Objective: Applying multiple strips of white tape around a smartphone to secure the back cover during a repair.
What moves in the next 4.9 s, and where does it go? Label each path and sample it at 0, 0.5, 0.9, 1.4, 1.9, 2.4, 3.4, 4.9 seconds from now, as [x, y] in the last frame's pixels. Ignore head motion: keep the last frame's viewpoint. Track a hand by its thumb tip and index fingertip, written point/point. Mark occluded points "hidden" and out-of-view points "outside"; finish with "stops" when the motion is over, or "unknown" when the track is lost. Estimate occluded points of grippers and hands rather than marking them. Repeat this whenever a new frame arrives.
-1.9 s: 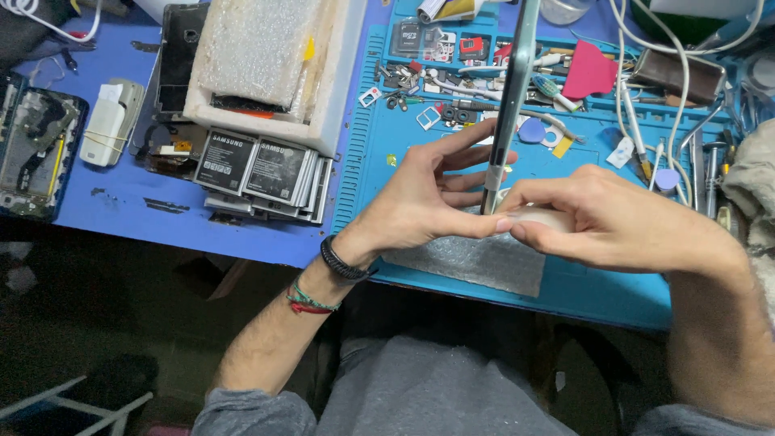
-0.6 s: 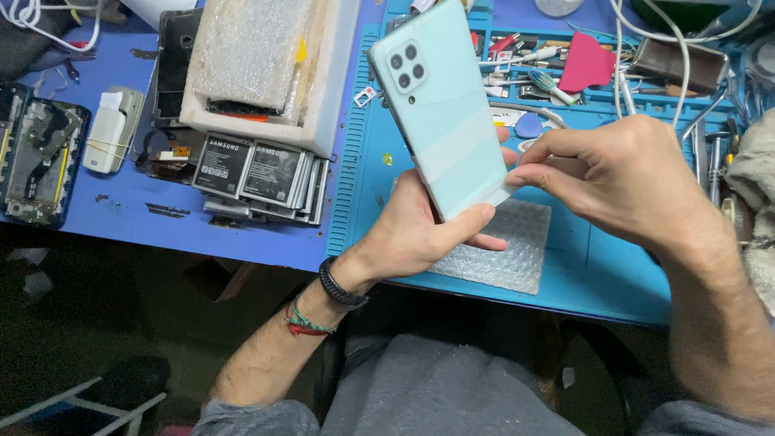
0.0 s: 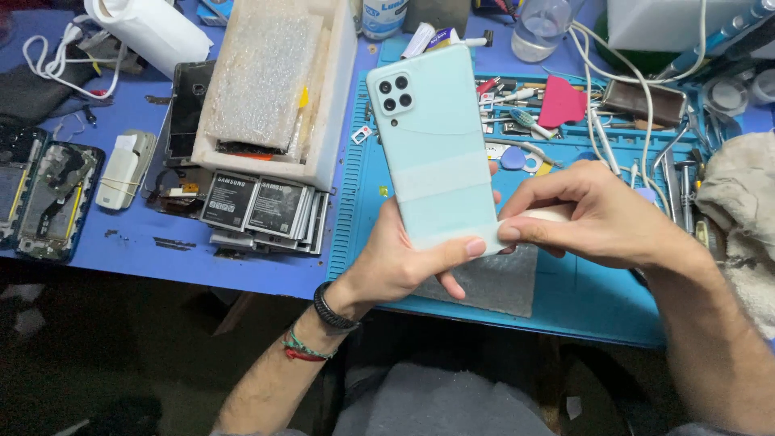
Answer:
mint green smartphone: [436, 151] [461, 141] [480, 137] [469, 147] [481, 145] [484, 158] [493, 130] [434, 148]
roll of white tape: [539, 220] [526, 228] [532, 225] [513, 233] [525, 234] [527, 216] [530, 180] [548, 160]
left hand: [483, 249]/[486, 179] [464, 229]/[448, 134] [471, 222]/[469, 147] [487, 251]/[474, 144] [481, 251]/[471, 138] [483, 262]/[468, 138] [494, 244]/[467, 116] [485, 247]/[483, 153]
right hand: [502, 236]/[504, 240] [504, 229]/[504, 232] [512, 229]/[513, 235] [480, 238]/[481, 251] [494, 243]/[495, 258] [491, 263]/[489, 264] [499, 225]/[501, 227] [502, 198]/[519, 187]

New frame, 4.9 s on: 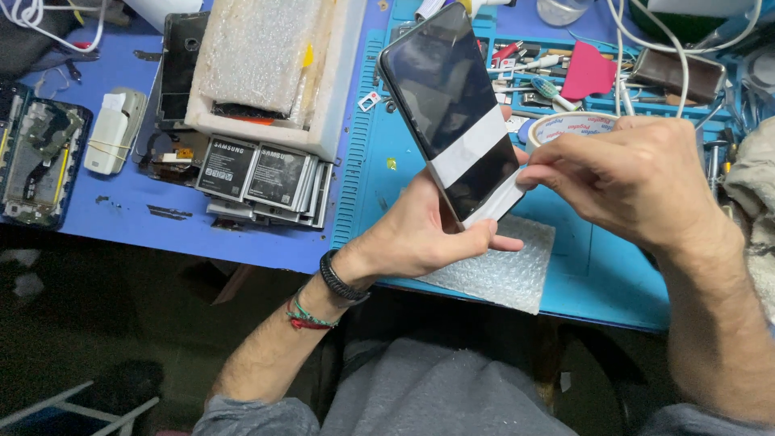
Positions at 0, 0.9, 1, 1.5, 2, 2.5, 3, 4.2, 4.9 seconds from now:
mint green smartphone: [452, 115] [436, 90] [439, 90] [427, 65] [443, 72] [491, 85] [464, 95] [517, 162] [514, 192]
roll of white tape: [574, 133] [534, 154] [533, 157] [654, 105] [595, 143] [589, 151] [578, 163] [599, 141] [629, 139]
left hand: [502, 226]/[505, 122] [513, 181]/[502, 159] [511, 181]/[503, 160] [502, 108]/[501, 94] [522, 105]/[515, 98] [515, 111]/[520, 98] [493, 187]/[496, 191] [501, 150]/[497, 118] [459, 175]/[468, 160]
right hand: [520, 173]/[539, 161] [516, 174]/[510, 173] [514, 171]/[510, 177] [582, 111]/[658, 58] [533, 128]/[578, 93] [570, 115]/[565, 86] [545, 143]/[544, 110] [532, 171]/[558, 157] [536, 213]/[547, 183]

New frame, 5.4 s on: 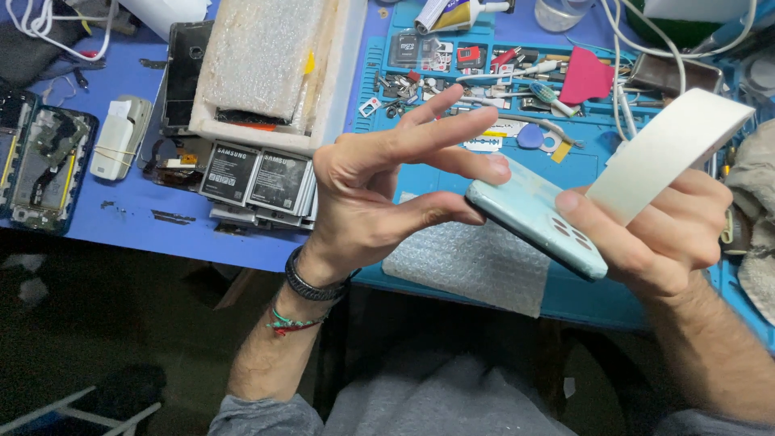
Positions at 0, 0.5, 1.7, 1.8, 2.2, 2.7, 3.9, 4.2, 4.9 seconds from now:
mint green smartphone: [535, 216] [544, 223] [488, 156] [477, 163] [451, 161] [460, 156] [492, 202] [497, 208] [501, 211]
roll of white tape: [666, 157] [660, 156] [610, 125] [590, 139] [545, 156] [595, 120] [586, 181] [588, 178] [595, 174]
left hand: [475, 213]/[481, 128] [497, 220]/[479, 183] [484, 142]/[475, 79] [479, 139]/[510, 121] [494, 168]/[489, 149] [503, 158]/[498, 157] [521, 196]/[506, 145] [542, 182]/[505, 142] [551, 155]/[510, 154]
right hand: [582, 210]/[565, 197] [578, 219]/[570, 196] [556, 166]/[593, 103] [540, 178]/[576, 111] [490, 209]/[482, 151] [547, 148]/[533, 131] [545, 166]/[544, 186] [547, 160]/[547, 181] [551, 157]/[552, 177]

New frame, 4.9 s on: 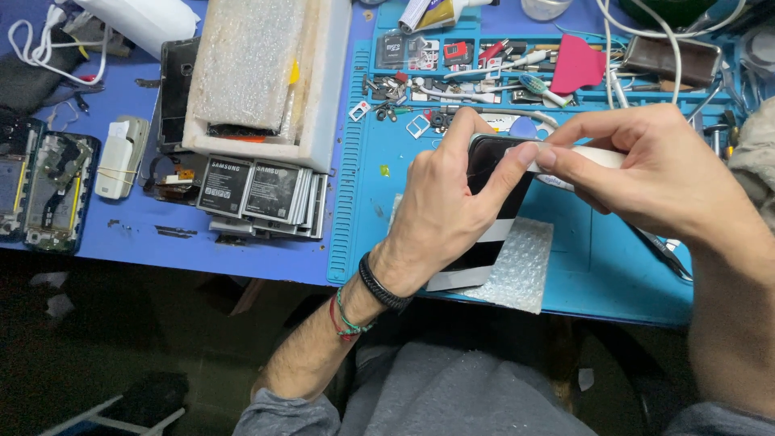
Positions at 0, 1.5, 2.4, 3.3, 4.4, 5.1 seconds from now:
mint green smartphone: [484, 211] [478, 212] [480, 222] [503, 248] [515, 228] [514, 230]
roll of white tape: [581, 167] [581, 166] [608, 170] [629, 183] [619, 170] [611, 167]
left hand: [529, 152]/[491, 153] [512, 147]/[473, 154] [509, 140]/[465, 157] [519, 150]/[491, 168] [557, 171]/[559, 156] [550, 157]/[555, 146]
right hand: [535, 152]/[539, 172] [531, 156]/[536, 169] [560, 164]/[546, 168] [599, 183]/[577, 181] [602, 178]/[583, 180] [592, 160]/[572, 158]

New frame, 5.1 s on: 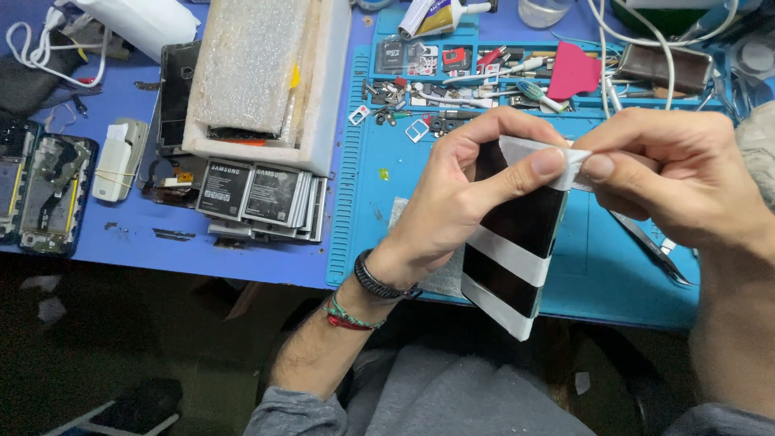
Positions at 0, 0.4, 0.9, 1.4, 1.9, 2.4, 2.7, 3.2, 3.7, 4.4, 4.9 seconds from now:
mint green smartphone: [518, 233] [535, 193] [518, 187] [525, 195] [548, 210] [504, 197] [494, 196] [494, 198] [489, 191] [478, 202] [477, 208]
roll of white tape: [612, 172] [603, 136] [597, 160] [591, 185] [616, 173] [603, 114] [595, 118] [591, 120] [595, 116] [577, 138] [588, 149]
left hand: [555, 161]/[559, 151] [558, 157]/[520, 101] [557, 157]/[544, 91] [566, 223]/[529, 171] [569, 242]/[579, 134] [502, 218]/[538, 116] [483, 206]/[548, 121] [519, 173]/[552, 118] [530, 148]/[548, 123] [507, 150]/[470, 139] [503, 129]/[500, 132]
right hand: [593, 165]/[573, 162] [609, 152]/[597, 151] [582, 174]/[566, 174] [570, 217]/[558, 217] [598, 218]/[586, 187] [547, 170]/[560, 161] [541, 153]/[551, 150] [542, 143]/[548, 143] [536, 145]/[550, 138] [527, 146]/[542, 139] [531, 136]/[546, 138]

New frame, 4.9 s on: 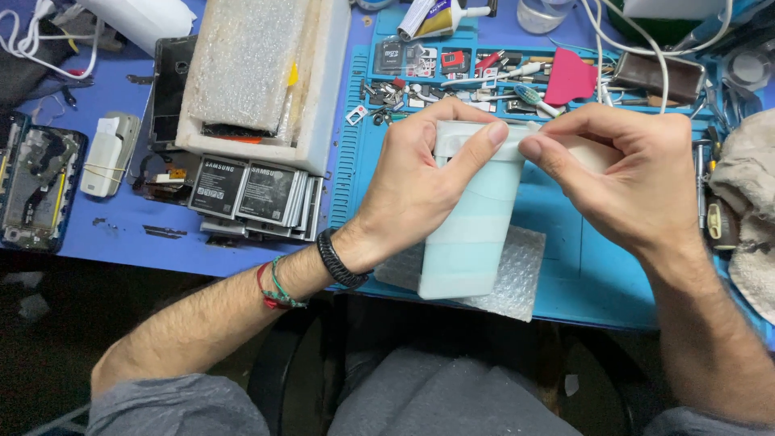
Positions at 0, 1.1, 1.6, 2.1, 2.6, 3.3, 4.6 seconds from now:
mint green smartphone: [473, 211] [467, 255] [475, 256] [503, 230] [503, 213] [500, 217] [499, 221]
roll of white tape: [584, 154] [573, 180] [588, 175] [615, 175] [608, 172] [588, 166] [579, 136]
left hand: [501, 133]/[498, 135] [488, 162]/[487, 170] [488, 161]/[493, 167] [512, 143]/[492, 125] [564, 192]/[528, 172] [554, 191]/[516, 175] [516, 177]/[536, 142]
right hand: [528, 140]/[543, 142] [530, 173]/[535, 187] [531, 172]/[541, 182] [574, 163]/[573, 175] [558, 164]/[561, 177] [570, 178]/[561, 165] [533, 154]/[548, 154]

